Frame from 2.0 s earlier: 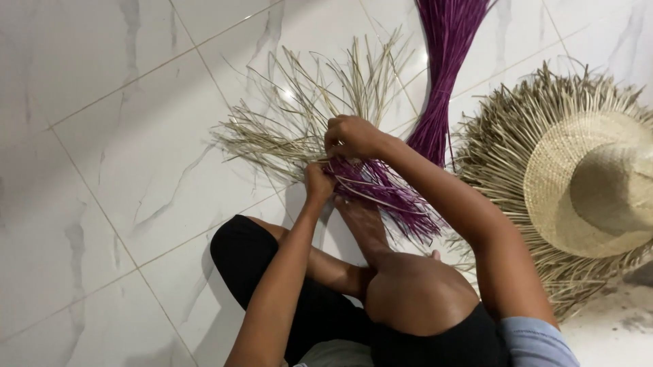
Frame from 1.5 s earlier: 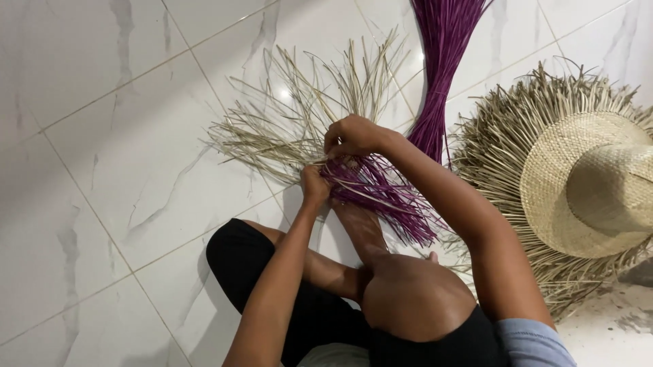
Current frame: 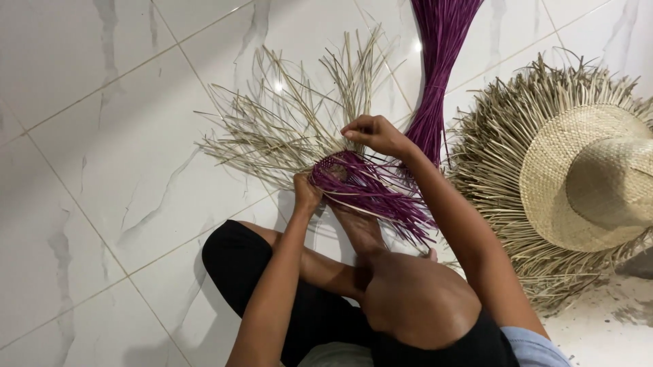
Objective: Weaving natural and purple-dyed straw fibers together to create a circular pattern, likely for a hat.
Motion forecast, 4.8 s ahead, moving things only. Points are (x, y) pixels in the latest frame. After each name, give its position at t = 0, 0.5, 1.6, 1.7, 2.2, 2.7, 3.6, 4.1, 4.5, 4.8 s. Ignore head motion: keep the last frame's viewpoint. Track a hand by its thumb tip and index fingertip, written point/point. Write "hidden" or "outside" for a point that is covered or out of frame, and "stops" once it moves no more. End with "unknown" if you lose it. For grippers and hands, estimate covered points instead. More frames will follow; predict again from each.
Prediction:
purple and natural straw weaving: (335, 173) (332, 167) (311, 164) (309, 165) (323, 161) (324, 163) (321, 190) (321, 186) (325, 164) (316, 168)
left hand: (315, 176)/(318, 172) (322, 171)/(326, 179) (285, 180)/(287, 173) (284, 179)/(286, 171) (327, 178)/(314, 174) (320, 174)/(317, 171) (309, 195)/(313, 192) (308, 193)/(308, 187) (312, 182)/(313, 179) (308, 179)/(312, 175)
right hand: (345, 140)/(344, 137) (344, 132)/(351, 131) (348, 141)/(347, 130) (370, 107)/(368, 95) (311, 200)/(321, 102) (374, 188)/(368, 143) (352, 174)/(349, 163) (363, 155)/(369, 159) (362, 173)/(362, 172) (352, 178)/(358, 176)

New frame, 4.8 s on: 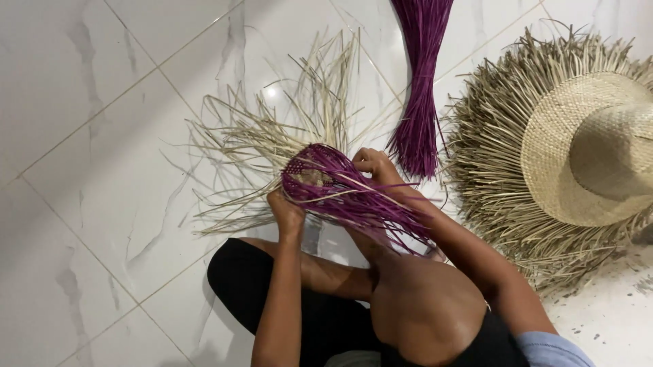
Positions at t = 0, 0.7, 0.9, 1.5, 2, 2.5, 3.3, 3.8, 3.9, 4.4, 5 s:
purple and natural straw weaving: (308, 172) (307, 174) (309, 174) (345, 170) (345, 175) (348, 173) (349, 165) (352, 146) (352, 147) (348, 153) (347, 124)
left hand: (302, 184)/(307, 179) (306, 185)/(307, 187) (305, 183)/(308, 188) (291, 184)/(285, 177) (325, 197)/(322, 193) (330, 195)/(326, 194) (314, 187)/(307, 177) (326, 176)/(323, 170) (327, 175)/(323, 169) (323, 182)/(319, 180) (306, 174)/(302, 171)
right hand: (347, 178)/(353, 175) (345, 184)/(359, 181) (347, 179)/(358, 176) (525, 60)/(528, 62) (361, 160)/(329, 138) (357, 160)/(353, 157) (365, 148)/(367, 144) (363, 145)/(363, 142) (362, 146)/(364, 143) (361, 145)/(365, 145) (352, 128)/(352, 121)

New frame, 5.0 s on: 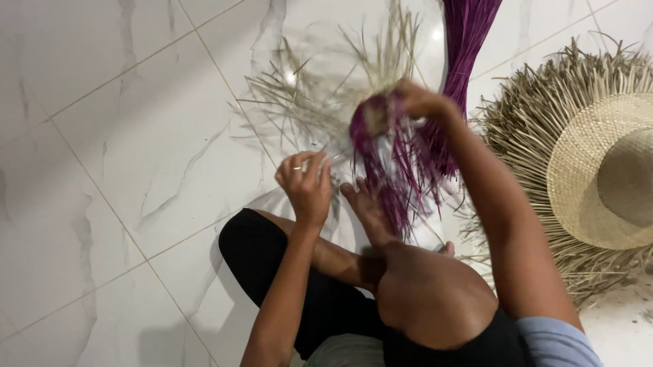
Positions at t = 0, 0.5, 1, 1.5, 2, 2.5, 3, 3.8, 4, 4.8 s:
purple and natural straw weaving: (374, 115) (410, 61) (385, 73) (365, 81) (341, 112) (341, 117) (339, 123) (345, 103) stops
left hand: (330, 160)/(326, 156) (354, 112)/(350, 107) (347, 129)/(347, 132) (307, 144)/(311, 141) (315, 143)/(349, 138) (338, 139)/(331, 147) (379, 163)/(366, 150) (367, 147)/(356, 146) (359, 147)/(330, 151) (328, 155)/(336, 158)
right hand: (378, 121)/(378, 113) (399, 79)/(404, 74) (386, 84)/(389, 76) (376, 89)/(388, 82) (366, 103)/(352, 81) (379, 97)/(387, 91) (336, 161)/(361, 122) (362, 142)/(361, 140) (363, 140)/(361, 139) (361, 135)/(354, 137)

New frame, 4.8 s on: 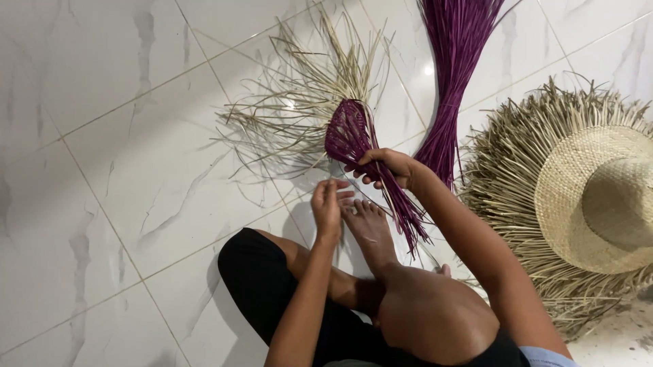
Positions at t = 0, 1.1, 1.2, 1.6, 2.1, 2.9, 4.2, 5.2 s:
purple and natural straw weaving: (348, 131) (344, 142) (344, 138) (347, 173) (366, 122) (349, 174) (315, 298) (362, 293)
left hand: (330, 180)/(337, 183) (329, 210)/(318, 202) (335, 204)/(335, 198) (269, 170)/(296, 160) (333, 228)/(336, 227) (299, 170)/(328, 157) (393, 206)/(403, 191) outside/(311, 348)
right hand: (362, 161)/(355, 163) (359, 180)/(363, 177) (361, 178)/(365, 170) (394, 201)/(395, 191) (400, 156)/(403, 154) (396, 202)/(401, 198) (377, 260)/(346, 244) (420, 239)/(411, 248)

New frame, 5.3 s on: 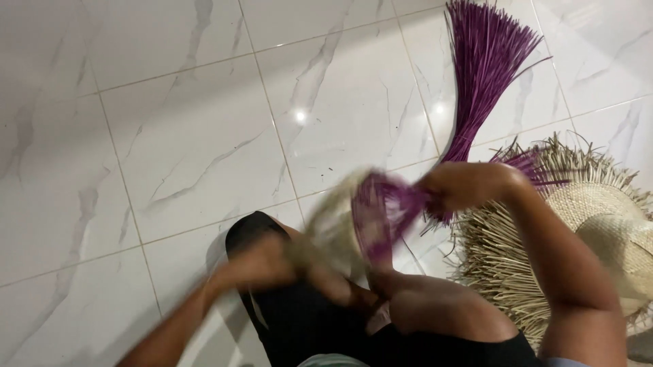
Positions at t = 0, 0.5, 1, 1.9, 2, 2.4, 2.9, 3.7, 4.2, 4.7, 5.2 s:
purple and natural straw weaving: (372, 212) (370, 177) (371, 178) (363, 174) (360, 173) (351, 182) (347, 186) (346, 181) (341, 185) (348, 191) (346, 191)
left hand: (287, 280)/(286, 251) (327, 158)/(321, 149) (363, 184)/(354, 185) (358, 190)/(346, 192) (353, 189)/(343, 190) (344, 190)/(335, 191) (335, 183)/(328, 190) (342, 179)/(336, 186) (346, 189)/(336, 189) (354, 197)/(342, 195) (349, 198)/(338, 194)
right hand: (432, 211)/(432, 214) (406, 204)/(408, 202) (431, 162)/(437, 135) (365, 142)/(373, 107) (373, 135)/(388, 101) (366, 194)/(363, 188) (372, 207)/(362, 182) (366, 211)/(352, 185) (369, 164)/(366, 162) (365, 162)/(362, 158) (362, 161)/(364, 159)

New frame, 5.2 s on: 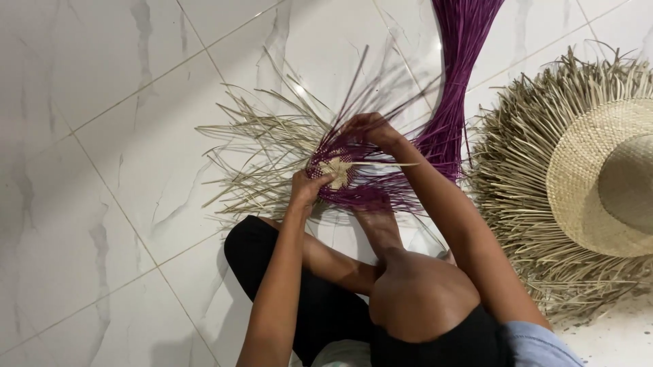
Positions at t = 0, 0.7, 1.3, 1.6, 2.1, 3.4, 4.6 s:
right hand: (344, 134)/(346, 131) (348, 137)/(344, 138) (352, 148)/(353, 147) (347, 141)/(346, 136) (346, 134)/(345, 133) (359, 195)/(360, 196) (269, 132)/(270, 126)

